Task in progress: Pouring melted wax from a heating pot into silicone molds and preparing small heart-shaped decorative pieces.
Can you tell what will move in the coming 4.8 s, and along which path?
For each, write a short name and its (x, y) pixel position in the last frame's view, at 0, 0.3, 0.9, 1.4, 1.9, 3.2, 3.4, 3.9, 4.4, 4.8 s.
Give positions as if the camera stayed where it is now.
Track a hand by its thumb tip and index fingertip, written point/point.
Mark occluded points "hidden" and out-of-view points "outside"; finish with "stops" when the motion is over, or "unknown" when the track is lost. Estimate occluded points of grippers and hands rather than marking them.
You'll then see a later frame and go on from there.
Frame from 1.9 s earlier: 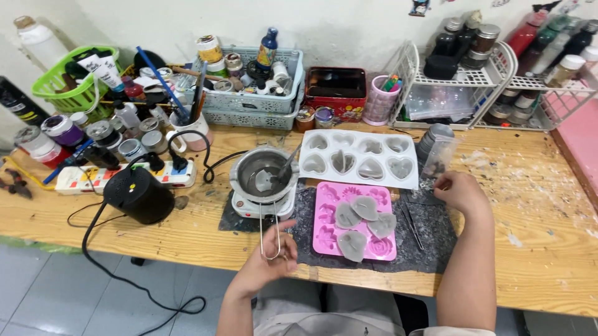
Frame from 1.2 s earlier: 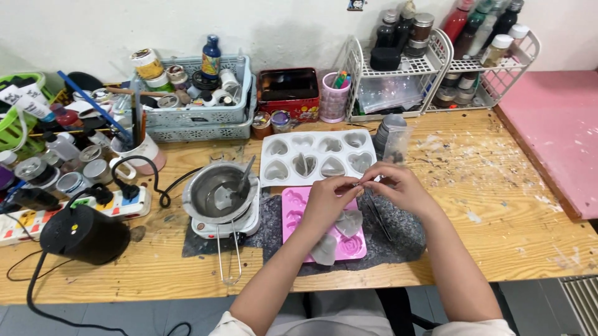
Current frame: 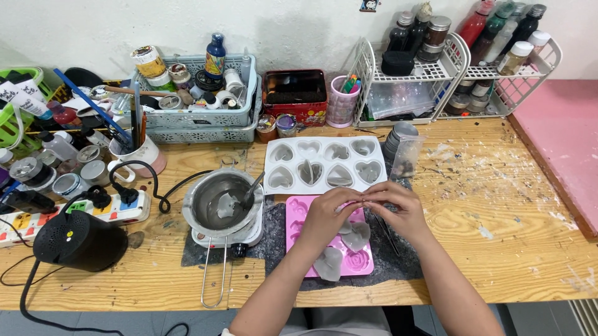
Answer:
thin candle wick with metal tab: (363, 199) (362, 199) (363, 199) (366, 192) (347, 201) (347, 203) (346, 203) (351, 201) (350, 201) (416, 173)
left hand: (360, 206)/(361, 196) (356, 206)/(359, 198) (358, 205)/(359, 198) (275, 190)/(274, 180) (310, 208)/(309, 199) (347, 212)/(345, 203) (345, 210)/(342, 202) (284, 204)/(282, 197) (332, 209)/(331, 203) (376, 211)/(371, 201)
right hand: (368, 204)/(366, 196) (368, 203)/(365, 198) (370, 200)/(368, 197) (372, 195)/(371, 191) (367, 202)/(367, 197) (357, 211)/(354, 207) (356, 211)/(354, 206) (360, 207)/(358, 202) (364, 206)/(362, 200) (418, 174)/(420, 169)

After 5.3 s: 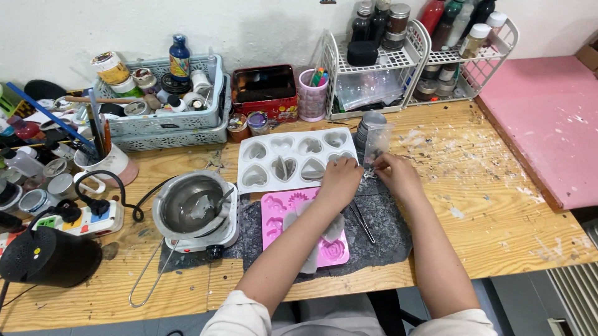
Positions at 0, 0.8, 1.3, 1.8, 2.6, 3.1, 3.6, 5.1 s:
left hand: (354, 177)/(357, 174) (361, 169)/(368, 158) (375, 171)/(378, 160) (375, 163)/(376, 165) (362, 181)/(360, 176) (365, 183)/(358, 176) (366, 183)/(359, 178) (355, 184)/(356, 167)
right hand: (377, 172)/(377, 166) (377, 181)/(377, 175) (381, 167)/(381, 164) (381, 167)/(382, 164) (381, 177)/(378, 171) (377, 174)/(377, 169) (378, 170)/(380, 165) (364, 189)/(364, 183)

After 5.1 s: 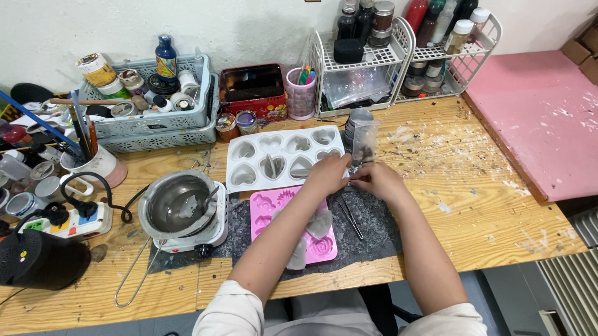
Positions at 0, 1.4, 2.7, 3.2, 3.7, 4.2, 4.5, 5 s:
small clear zip bag of metal parts: (363, 141) (363, 141) (363, 141) (364, 137) (366, 137) (339, 182) (333, 193) (329, 188)
left hand: (345, 180)/(346, 164) (339, 177)/(338, 176) (345, 185)/(340, 181) (354, 148)/(345, 132) (356, 136)/(354, 132) (337, 179)/(339, 169) (337, 183)/(330, 188) (326, 186)/(324, 188)
right hand: (354, 185)/(354, 179) (362, 180)/(365, 177) (352, 173)/(353, 169) (371, 147)/(374, 145) (394, 134)/(397, 132) (353, 181)/(341, 179) (339, 186)/(338, 193) (347, 174)/(335, 167)

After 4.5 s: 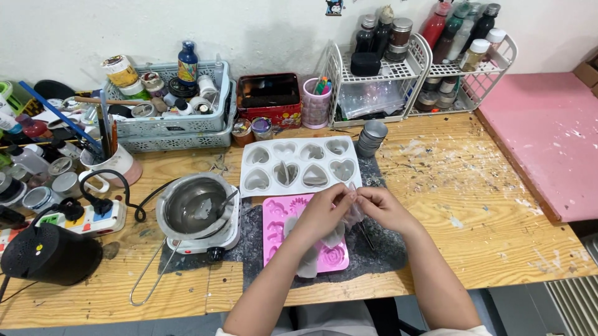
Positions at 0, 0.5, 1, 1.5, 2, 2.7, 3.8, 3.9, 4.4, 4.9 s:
small clear zip bag of metal parts: (352, 208) (348, 202) (345, 201) (345, 191) (343, 194) (339, 197) (392, 143) (389, 151) (374, 149) (374, 153)
left hand: (358, 199)/(349, 203) (346, 201)/(343, 203) (341, 195)/(339, 200) (338, 186)/(330, 180) (341, 193)/(341, 185) (338, 194)/(338, 186) (347, 203)/(340, 187) (347, 206)/(338, 189) (350, 213)/(344, 191) (348, 207)/(338, 196)
right hand: (357, 201)/(355, 208) (367, 190)/(356, 182) (352, 203)/(347, 193) (364, 192)/(366, 173) (357, 192)/(355, 188) (350, 195)/(348, 193) (402, 146)/(399, 143) (399, 153)/(397, 150) (380, 159)/(389, 145) (386, 156)/(389, 156)

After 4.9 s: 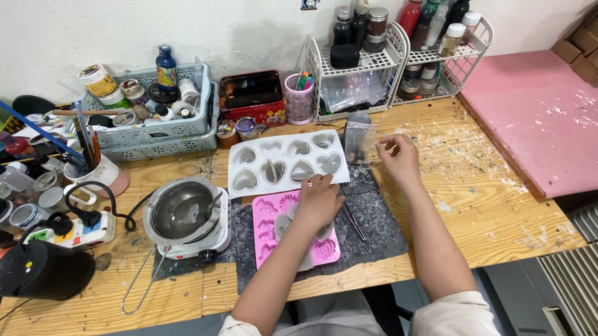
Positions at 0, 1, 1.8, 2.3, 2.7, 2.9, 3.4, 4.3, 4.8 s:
left hand: (343, 201)/(333, 191) (335, 200)/(336, 190) (347, 208)/(345, 195) (358, 202)/(359, 183) (356, 196)/(353, 188) (354, 195)/(352, 185) (353, 204)/(352, 187) (356, 207)/(354, 190) (357, 207)/(354, 191)
right hand: (379, 147)/(382, 146) (375, 179)/(374, 175) (385, 187)/(384, 181) (366, 196)/(361, 190) (362, 192)/(358, 187) (363, 188)/(360, 182) (375, 178)/(373, 170) (376, 182)/(375, 176) (374, 189)/(372, 183)

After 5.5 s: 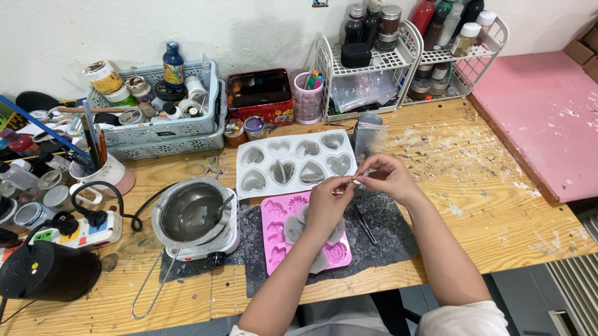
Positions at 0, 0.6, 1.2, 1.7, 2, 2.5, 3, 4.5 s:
grey flower-shaped wax piece: (307, 148) (307, 148) (307, 148) (307, 148) (307, 148) (307, 148) (307, 148) (315, 195)
left hand: (353, 186)/(354, 177) (358, 191)/(348, 169) (355, 192)/(353, 183) (351, 192)/(349, 184) (324, 211)/(323, 205) (308, 209)/(305, 193) (312, 211)/(300, 193) (297, 190)/(307, 204)
right hand: (363, 181)/(362, 172) (372, 173)/(376, 166) (377, 180)/(381, 172) (380, 180)/(380, 174) (374, 176)/(377, 171) (326, 201)/(329, 195) (311, 153)/(315, 139) (319, 188)/(308, 195)

